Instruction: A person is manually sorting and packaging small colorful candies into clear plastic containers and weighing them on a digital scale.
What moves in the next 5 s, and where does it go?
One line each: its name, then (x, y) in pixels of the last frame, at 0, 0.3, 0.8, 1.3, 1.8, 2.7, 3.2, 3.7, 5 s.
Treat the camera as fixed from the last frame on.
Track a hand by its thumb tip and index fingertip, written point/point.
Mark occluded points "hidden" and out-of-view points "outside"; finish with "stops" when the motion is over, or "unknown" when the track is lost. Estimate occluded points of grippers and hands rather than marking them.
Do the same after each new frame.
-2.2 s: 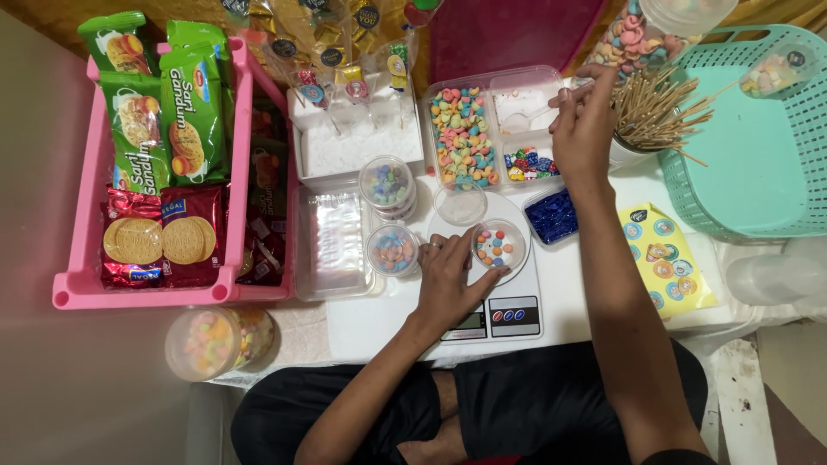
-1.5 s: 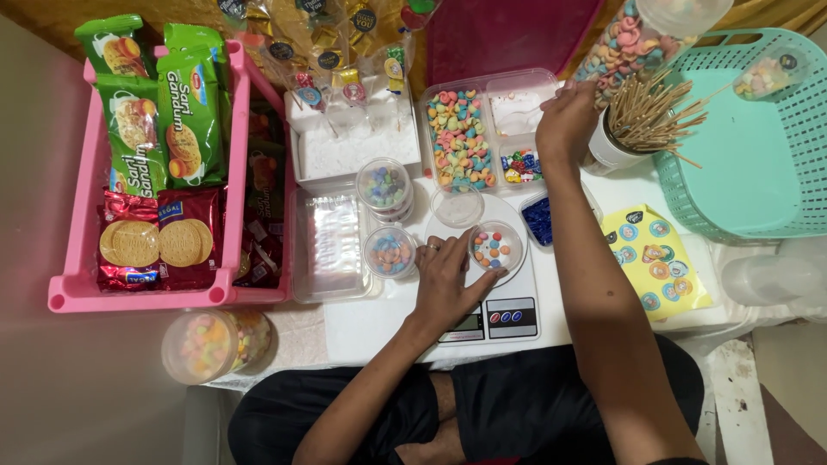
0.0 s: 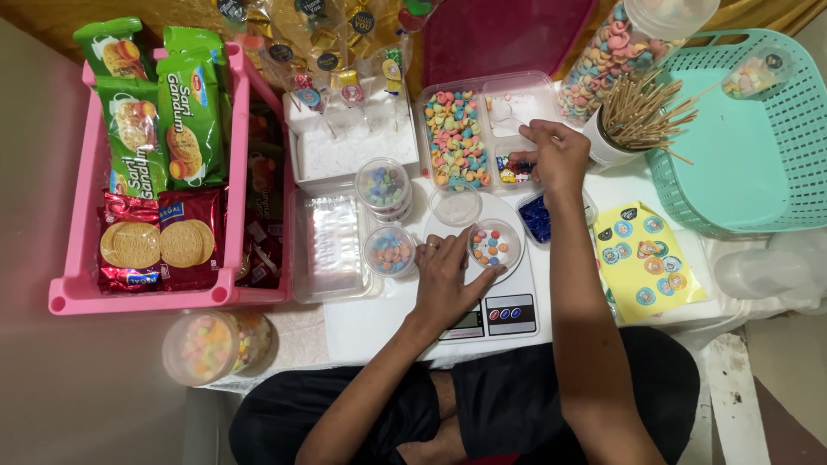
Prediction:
clear plastic spoon: (516, 119) (515, 118) (516, 108) (528, 175) (533, 251) (528, 255) (552, 222) (523, 129) (526, 128)
round clear plastic lid: (457, 207) (457, 207) (457, 207) (457, 207) (457, 207) (457, 207) (457, 207) (457, 207) (501, 254)
right hand: (537, 131)/(533, 126) (538, 131)/(531, 124) (548, 128)/(540, 119) (581, 190)/(565, 182) (575, 264)/(558, 250) (570, 247)/(565, 247) (603, 200)/(593, 186) (532, 144)/(531, 134) (509, 235)/(500, 233)

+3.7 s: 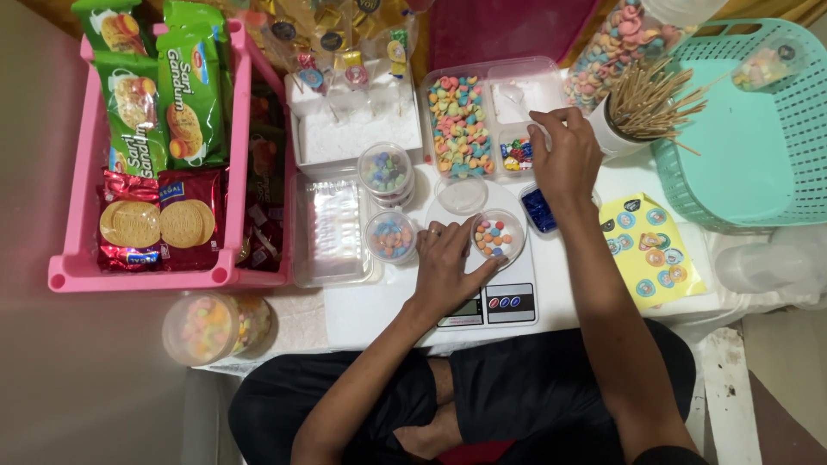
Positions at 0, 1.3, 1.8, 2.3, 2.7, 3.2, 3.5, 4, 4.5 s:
small clear plastic cup: (496, 238) (497, 245) (498, 243) (486, 249) (479, 258) (474, 260) stops
round clear plastic lid: (463, 195) (501, 239) (499, 236) (484, 244) (478, 252) (474, 255) (474, 254) stops
left hand: (503, 260)/(480, 215) (505, 267)/(486, 223) (508, 274)/(481, 216) (468, 238)/(473, 258) (457, 240)/(465, 265) (455, 236)/(464, 264) (455, 236)/(465, 264) (450, 230)/(457, 264) (447, 236)/(459, 264)
right hand: (533, 128)/(533, 118) (510, 220)/(501, 218) (499, 241)/(494, 230) (512, 217)/(479, 236) (502, 226)/(475, 251) (494, 240)/(470, 259) (494, 229)/(470, 258) stops

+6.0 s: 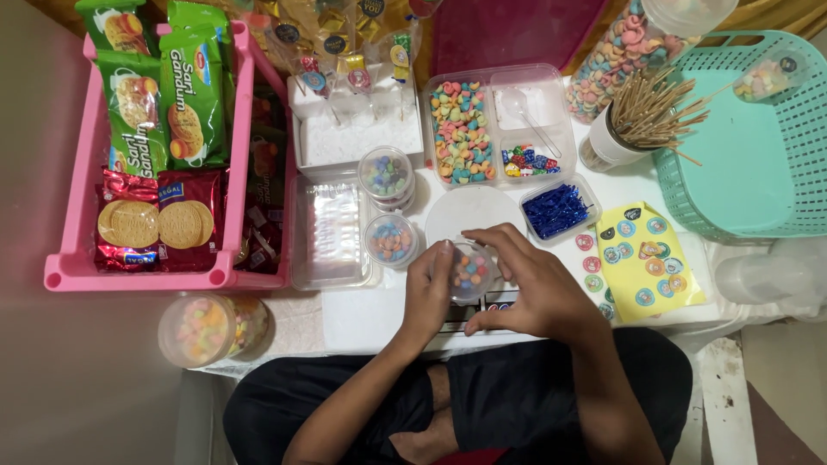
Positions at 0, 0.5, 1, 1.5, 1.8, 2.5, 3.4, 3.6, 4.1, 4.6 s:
small clear plastic cup: (469, 273) (483, 229) (415, 234) (440, 224) (415, 244) (399, 255) stops
round clear plastic lid: (469, 269) (482, 224) (413, 231) (439, 220) (414, 241) hidden hidden hidden hidden hidden
lidded cup of pink and blue candies: (390, 240) (390, 240) (390, 240) (390, 243) (364, 242) (389, 236) stops
left hand: (447, 242)/(464, 271) (482, 287)/(475, 328) (476, 367)/(447, 348) (400, 271)/(378, 216) (384, 270)/(356, 207) (397, 268)/(380, 200) (481, 296)/(471, 301) (475, 291)/(461, 305) (471, 283)/(455, 305) (467, 283)/(452, 305)
right hand: (461, 335)/(466, 236) (469, 260)/(485, 189) (417, 263)/(426, 202) (433, 248)/(444, 191) (418, 266)/(417, 211) (401, 262)/(410, 212) (575, 228)/(576, 246) (706, 224)/(727, 216) (750, 254)/(807, 272) (759, 262)/(813, 280)

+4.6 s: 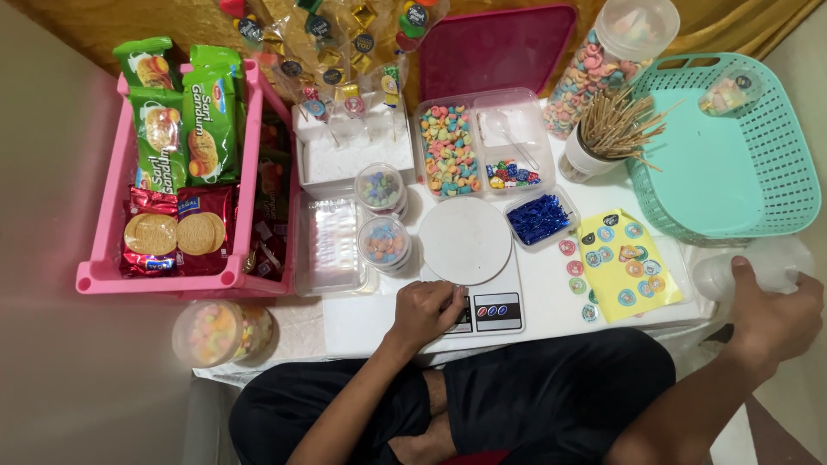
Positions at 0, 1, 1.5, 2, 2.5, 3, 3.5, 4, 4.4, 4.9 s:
clear plastic spoon: (510, 138) (510, 138) (510, 138) (510, 138) (510, 138) (510, 138) (511, 119) (485, 144) (468, 142) (457, 151)
small clear plastic cup: hidden hidden (593, 239) (470, 276) (456, 264) (458, 256) stops
round clear plastic lid: hidden hidden (574, 218) (490, 234) (446, 205) stops
left hand: (458, 287)/(445, 307) (458, 287)/(448, 303) (468, 292)/(448, 304) (483, 300)/(458, 245) (466, 279)/(439, 245) (468, 271)/(441, 241) stops

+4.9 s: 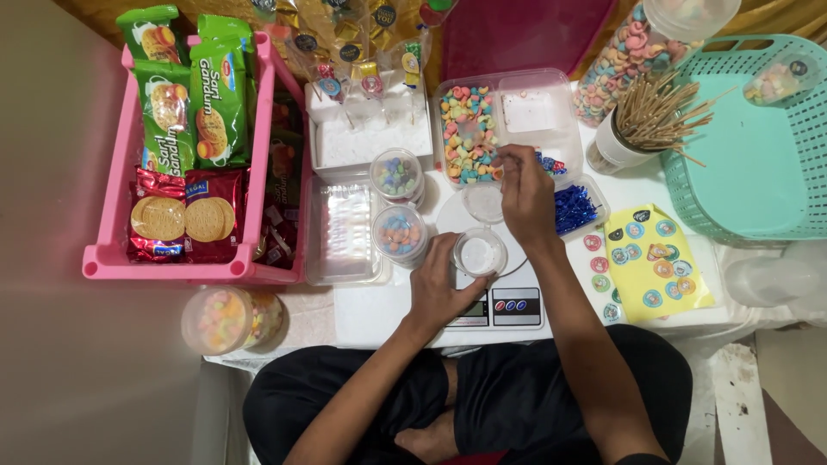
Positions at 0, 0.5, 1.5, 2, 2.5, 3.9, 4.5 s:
clear plastic spoon: (485, 143) (530, 150) (513, 156) (513, 158) (532, 157) (494, 242) (494, 241)
right hand: (512, 158)/(499, 154) (578, 143)/(559, 145) (558, 153)/(539, 155) (563, 152)/(543, 153) (581, 151)/(559, 151) (532, 223)/(510, 238) (535, 222)/(514, 231)

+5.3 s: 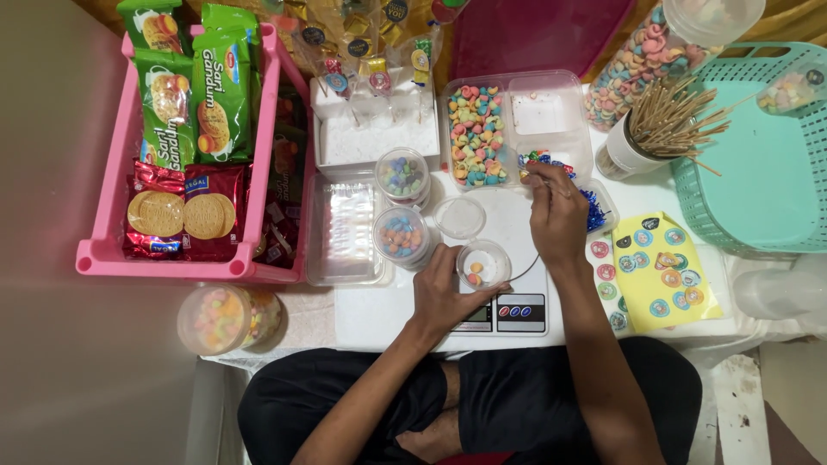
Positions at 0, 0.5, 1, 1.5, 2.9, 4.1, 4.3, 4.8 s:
clear plastic spoon: (503, 173) (499, 171) (504, 166) (507, 160) (520, 207) (504, 158) stops
right hand: (539, 173)/(527, 169) (535, 171)/(524, 167) (545, 167)/(532, 160) (557, 164)/(542, 156) (562, 187)/(546, 184) (536, 174)/(520, 159) (533, 176)/(518, 160) (529, 177)/(517, 160)

